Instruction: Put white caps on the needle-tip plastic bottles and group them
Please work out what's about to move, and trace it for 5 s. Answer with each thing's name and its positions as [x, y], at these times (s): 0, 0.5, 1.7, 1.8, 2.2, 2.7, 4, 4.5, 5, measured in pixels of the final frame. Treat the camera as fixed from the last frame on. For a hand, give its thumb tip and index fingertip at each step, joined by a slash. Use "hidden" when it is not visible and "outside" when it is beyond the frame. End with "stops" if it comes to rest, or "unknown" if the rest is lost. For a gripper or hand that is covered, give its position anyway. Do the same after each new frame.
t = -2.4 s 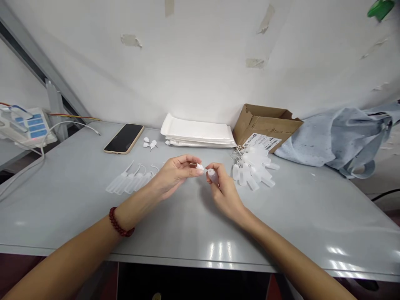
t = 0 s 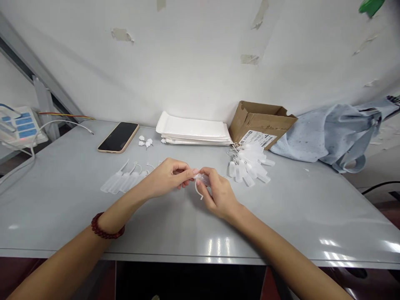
translucent needle-tip bottle: [204, 180] [207, 179] [209, 181] [209, 183] [211, 184] [208, 179] [211, 162] [240, 153] hidden
small white cap: [196, 176] [201, 178] [203, 181] [203, 182] [203, 180] [197, 174] [204, 157] hidden hidden
left hand: [199, 173]/[188, 186] [203, 178]/[201, 186] [203, 185]/[203, 191] [203, 185]/[206, 188] [202, 182]/[207, 184] [199, 176]/[200, 178] [184, 159]/[189, 158] [159, 152]/[168, 149] [160, 153]/[167, 154]
right hand: [199, 182]/[197, 176] [206, 174]/[202, 180] [207, 171]/[211, 182] [207, 169]/[211, 183] [212, 161]/[210, 180] [202, 173]/[202, 174] [214, 161]/[212, 166] [238, 152]/[238, 147] [206, 169]/[205, 165]

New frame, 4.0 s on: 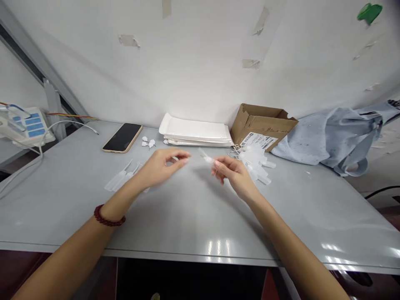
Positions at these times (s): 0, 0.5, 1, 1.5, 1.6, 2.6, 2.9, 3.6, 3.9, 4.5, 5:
translucent needle-tip bottle: [212, 163] [241, 154] hidden hidden hidden hidden hidden hidden hidden hidden hidden
translucent needle-tip bottle: hidden [150, 182] [150, 182] [150, 182] [150, 182] [210, 171] [211, 171] [208, 176] [209, 181] stops
small white cap: hidden hidden hidden [162, 142] [161, 140] [184, 151] [199, 168] [202, 174] [202, 177] stops
left hand: [186, 160]/[190, 159] [161, 153]/[170, 150] [162, 154]/[169, 155] [161, 145]/[169, 141] [163, 142]/[166, 137] [187, 154]/[186, 146] [202, 170]/[201, 165] [202, 176]/[203, 174] [202, 178]/[208, 177] [205, 180]/[204, 178] [202, 180]/[209, 181]
right hand: [216, 162]/[213, 167] [239, 153]/[239, 149] [208, 170]/[207, 166] [163, 190]/[167, 176] [145, 192]/[158, 170] [206, 178]/[207, 162] [207, 175]/[209, 163] [207, 182]/[203, 168] [208, 188]/[205, 171] [206, 187]/[204, 174] [207, 179]/[209, 178]

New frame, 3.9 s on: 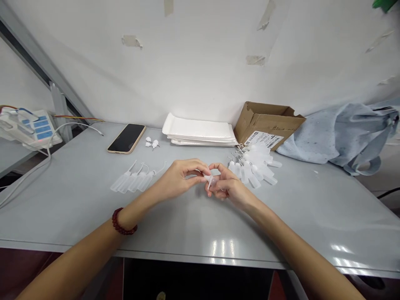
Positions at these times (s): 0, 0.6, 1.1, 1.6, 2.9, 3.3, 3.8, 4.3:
translucent needle-tip bottle: [214, 181] [214, 180] [214, 181] [214, 181] [215, 185] [213, 181] [216, 189] [220, 196]
small white cap: [207, 178] [207, 178] [207, 180] [208, 178] [209, 186] [209, 185] [211, 186] [215, 194]
left hand: [207, 178]/[213, 178] [209, 180]/[208, 178] [206, 180]/[214, 182] [211, 178]/[208, 182] [211, 189]/[208, 192] [210, 187]/[209, 191] [211, 189]/[198, 197] [216, 198]/[209, 201]
right hand: [213, 188]/[210, 171] [210, 187]/[209, 174] [212, 179]/[213, 178] [213, 176]/[215, 179] [213, 178]/[209, 178] [213, 177]/[210, 177] [215, 176]/[210, 175] [214, 188]/[212, 192]

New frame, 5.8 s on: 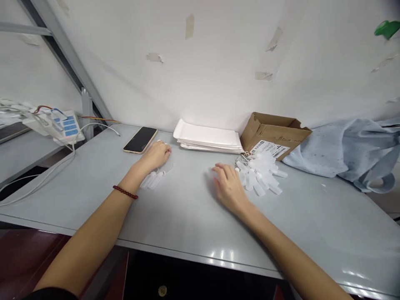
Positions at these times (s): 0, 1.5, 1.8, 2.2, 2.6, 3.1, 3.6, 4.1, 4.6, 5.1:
translucent needle-tip bottle: [157, 179] [167, 181] [193, 180] [212, 179] [215, 178] [219, 178] [217, 175] [216, 181] [221, 182] [221, 186]
small white cap: hidden [172, 153] [178, 145] [209, 172] [210, 170] [212, 172] [210, 170] [209, 176] [213, 176] [214, 181]
left hand: [169, 151]/[171, 153] [176, 155]/[180, 156] [187, 147]/[187, 148] [214, 173]/[212, 176] [213, 171]/[212, 173] [215, 173]/[212, 174] [212, 169]/[213, 174] [212, 179]/[211, 181] [214, 180]/[218, 181] [217, 189]/[213, 185]
right hand: [219, 177]/[212, 170] [167, 186]/[166, 178] [194, 189]/[193, 170] [211, 188]/[212, 168] [214, 187]/[214, 169] [222, 189]/[212, 172] [225, 189]/[205, 177] [212, 188]/[206, 178] [217, 187]/[210, 180] [215, 178]/[223, 195]

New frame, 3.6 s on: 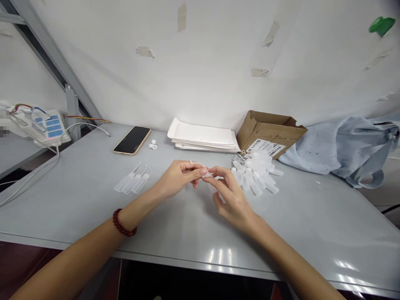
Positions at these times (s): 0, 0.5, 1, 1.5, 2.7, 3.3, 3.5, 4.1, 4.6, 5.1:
translucent needle-tip bottle: [212, 178] [212, 184] [217, 185] [216, 189] [215, 188] [216, 187] [216, 187] [220, 195] [217, 188] [218, 191]
small white cap: [206, 173] [204, 180] [208, 180] [209, 185] [210, 184] [211, 184] [211, 185] [212, 192] [211, 187] [213, 188]
left hand: [208, 171]/[209, 176] [208, 181]/[207, 183] [210, 182]/[214, 183] [214, 191]/[209, 187] [213, 185]/[210, 187] [213, 183]/[210, 188] [214, 185]/[209, 192] [213, 194]/[216, 193] [214, 189]/[213, 190] [215, 188]/[212, 194]
right hand: [221, 191]/[200, 179] [208, 190]/[202, 180] [214, 189]/[206, 182] [211, 180]/[219, 198] [213, 179]/[215, 196] [215, 178]/[217, 196] [216, 181]/[219, 196] [212, 193]/[217, 200] [216, 178]/[220, 193] [215, 178]/[222, 195]

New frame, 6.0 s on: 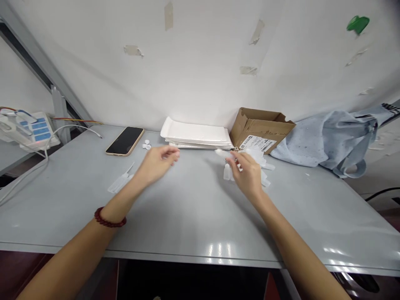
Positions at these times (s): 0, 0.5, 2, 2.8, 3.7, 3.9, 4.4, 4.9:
translucent needle-tip bottle: [135, 184] [135, 184] [135, 184] [134, 184] [220, 173] [213, 176] [212, 179] [209, 179]
small white cap: [144, 146] [144, 146] [145, 151] [130, 140] [201, 171] [202, 170] [205, 174] [204, 176]
left hand: [180, 154]/[180, 155] [140, 145]/[146, 144] [145, 154]/[151, 154] [141, 142]/[143, 136] [205, 174]/[204, 167] [204, 173]/[203, 165] [207, 178]/[206, 172] [204, 176]/[205, 173]
right hand: [229, 159]/[226, 156] [246, 152]/[241, 149] [221, 168]/[215, 168] [130, 194]/[142, 176] [222, 182]/[216, 167] [217, 186]/[209, 173] [211, 186]/[206, 171] [206, 181]/[199, 175]

